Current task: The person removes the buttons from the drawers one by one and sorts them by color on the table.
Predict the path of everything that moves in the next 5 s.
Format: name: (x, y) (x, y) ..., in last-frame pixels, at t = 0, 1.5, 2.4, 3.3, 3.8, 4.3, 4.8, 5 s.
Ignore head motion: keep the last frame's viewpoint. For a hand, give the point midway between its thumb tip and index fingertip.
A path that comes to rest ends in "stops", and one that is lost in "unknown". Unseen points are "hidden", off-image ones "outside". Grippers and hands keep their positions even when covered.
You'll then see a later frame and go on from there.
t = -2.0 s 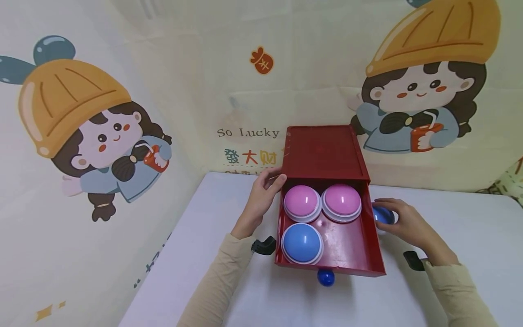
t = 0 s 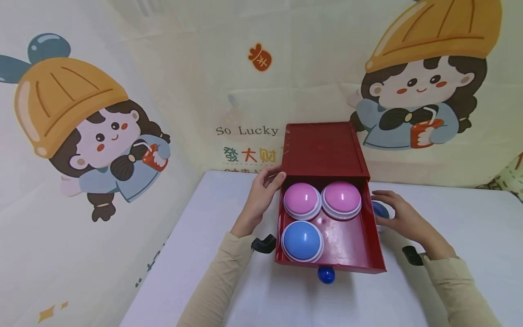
right hand: (373, 210) (377, 190) (364, 189) (341, 197) (328, 202) (316, 207) (307, 218) (307, 221)

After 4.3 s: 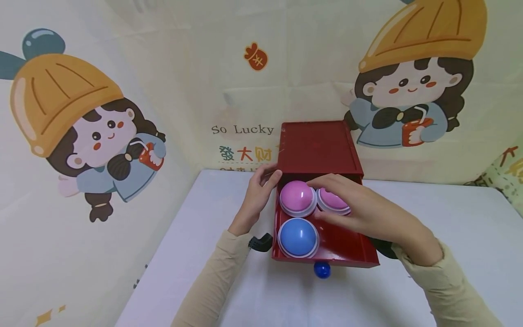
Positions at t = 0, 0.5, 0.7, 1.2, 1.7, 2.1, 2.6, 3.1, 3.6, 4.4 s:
right hand: (312, 204) (303, 214) (303, 217) (298, 229) (295, 239) (295, 244) (297, 246) (296, 248) (295, 244) (296, 239)

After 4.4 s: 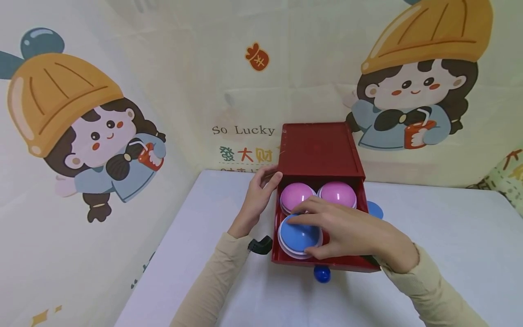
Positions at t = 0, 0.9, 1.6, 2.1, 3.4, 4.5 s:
blue dome button: (300, 235) (309, 231) (322, 225) (334, 222) (363, 216) (390, 209)
right hand: (297, 242) (307, 238) (323, 235) (335, 231) (367, 224) (393, 218)

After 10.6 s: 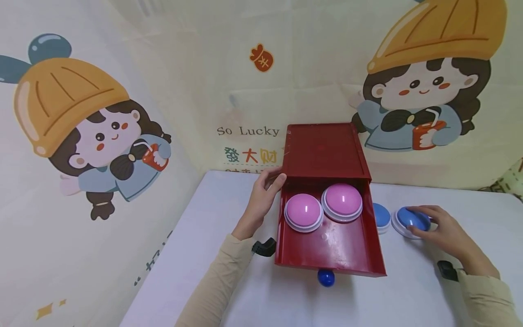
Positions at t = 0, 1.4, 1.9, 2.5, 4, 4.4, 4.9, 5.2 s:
right hand: (410, 221) (414, 205) (409, 202) (399, 198) (358, 201) (348, 204) (339, 205) (332, 206)

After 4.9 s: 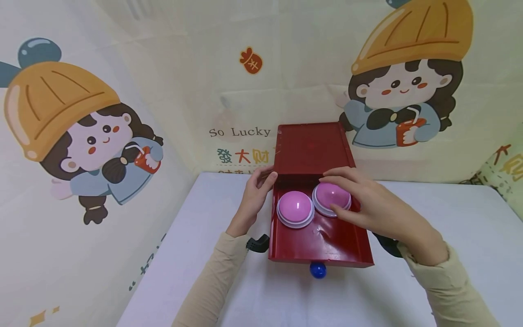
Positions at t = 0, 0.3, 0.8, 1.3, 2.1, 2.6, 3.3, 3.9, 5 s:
pink dome button: (295, 208) (295, 208) (295, 208) (295, 208) (295, 208) (294, 210) (294, 209) (294, 210) (306, 203)
right hand: (328, 200) (321, 200) (313, 202) (305, 205) (291, 209) (289, 213) (290, 215) (290, 215) (303, 211)

